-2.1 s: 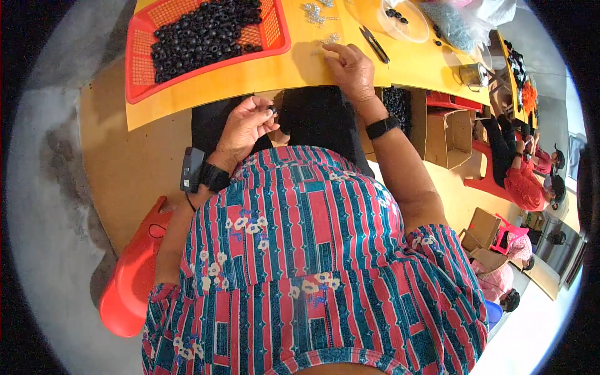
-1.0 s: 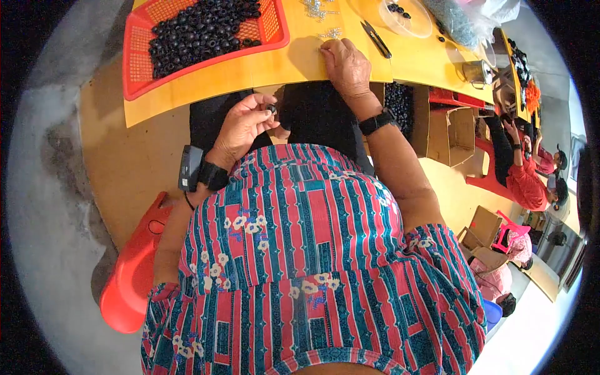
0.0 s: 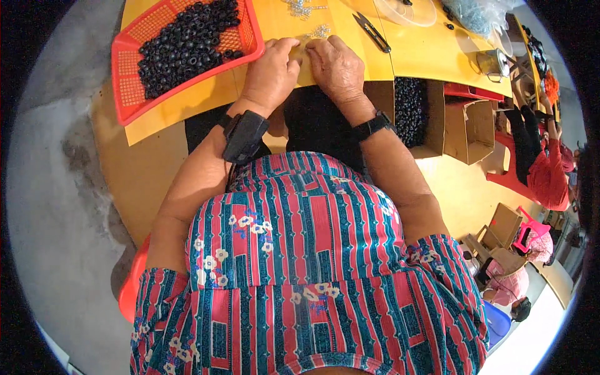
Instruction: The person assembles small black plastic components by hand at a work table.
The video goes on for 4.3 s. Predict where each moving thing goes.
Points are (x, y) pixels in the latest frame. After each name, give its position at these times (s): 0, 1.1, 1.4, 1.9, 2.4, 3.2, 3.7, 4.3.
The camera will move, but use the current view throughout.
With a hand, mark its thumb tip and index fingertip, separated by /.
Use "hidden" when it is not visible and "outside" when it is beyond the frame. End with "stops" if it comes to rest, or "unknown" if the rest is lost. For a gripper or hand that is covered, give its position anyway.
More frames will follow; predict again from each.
left hand: (294, 60)/(295, 42) (297, 59)/(292, 52) stops

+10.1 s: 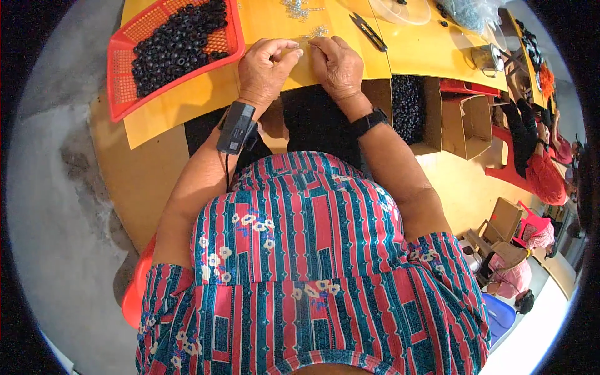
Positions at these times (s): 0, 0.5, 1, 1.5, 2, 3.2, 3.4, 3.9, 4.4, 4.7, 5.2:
black plastic cord-lock housing: hidden hidden hidden hidden hidden (267, 111) (269, 111) (273, 113) (280, 123) (280, 120) (277, 114)
small metal spring: (310, 43) (322, 34) (332, 25) (283, 88) (286, 90) (280, 100) (278, 104) (277, 112) hidden hidden hidden
left hand: (298, 54)/(293, 48) (287, 98)/(285, 91) (277, 99)/(277, 93) (279, 101)/(275, 89) (257, 97)/(272, 89) (268, 115)/(271, 101) (269, 117)/(270, 104) (273, 120)/(267, 95) (280, 128)/(282, 105) (279, 126)/(279, 102) (276, 120)/(271, 97)
right hand: (315, 49)/(315, 43) (320, 44)/(318, 41) (337, 32)/(331, 29) (292, 85)/(288, 95) (295, 86)/(292, 94) (291, 95)/(287, 101) (287, 102)/(282, 105) (283, 113)/(283, 122) (285, 121)/(291, 131) (282, 116)/(290, 133) (304, 100)/(297, 96)

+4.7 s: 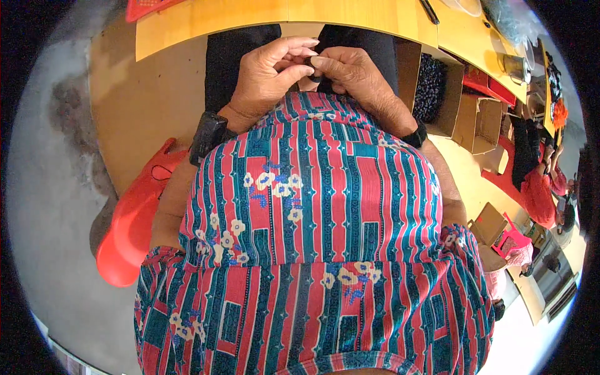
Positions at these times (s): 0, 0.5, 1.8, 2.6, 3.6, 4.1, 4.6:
black plastic cord-lock plunger: hidden hidden (333, 48) (318, 53) stops
left hand: (306, 70)/(312, 43) (304, 62)/(304, 36) (298, 60)/(299, 43) (301, 61)/(302, 48) stops
right hand: (314, 58)/(317, 79) (339, 49)/(329, 44) (341, 49)/(326, 39) (322, 57)/(317, 50) (325, 51)/(318, 45) (329, 52)/(320, 44) (329, 52)/(324, 44)

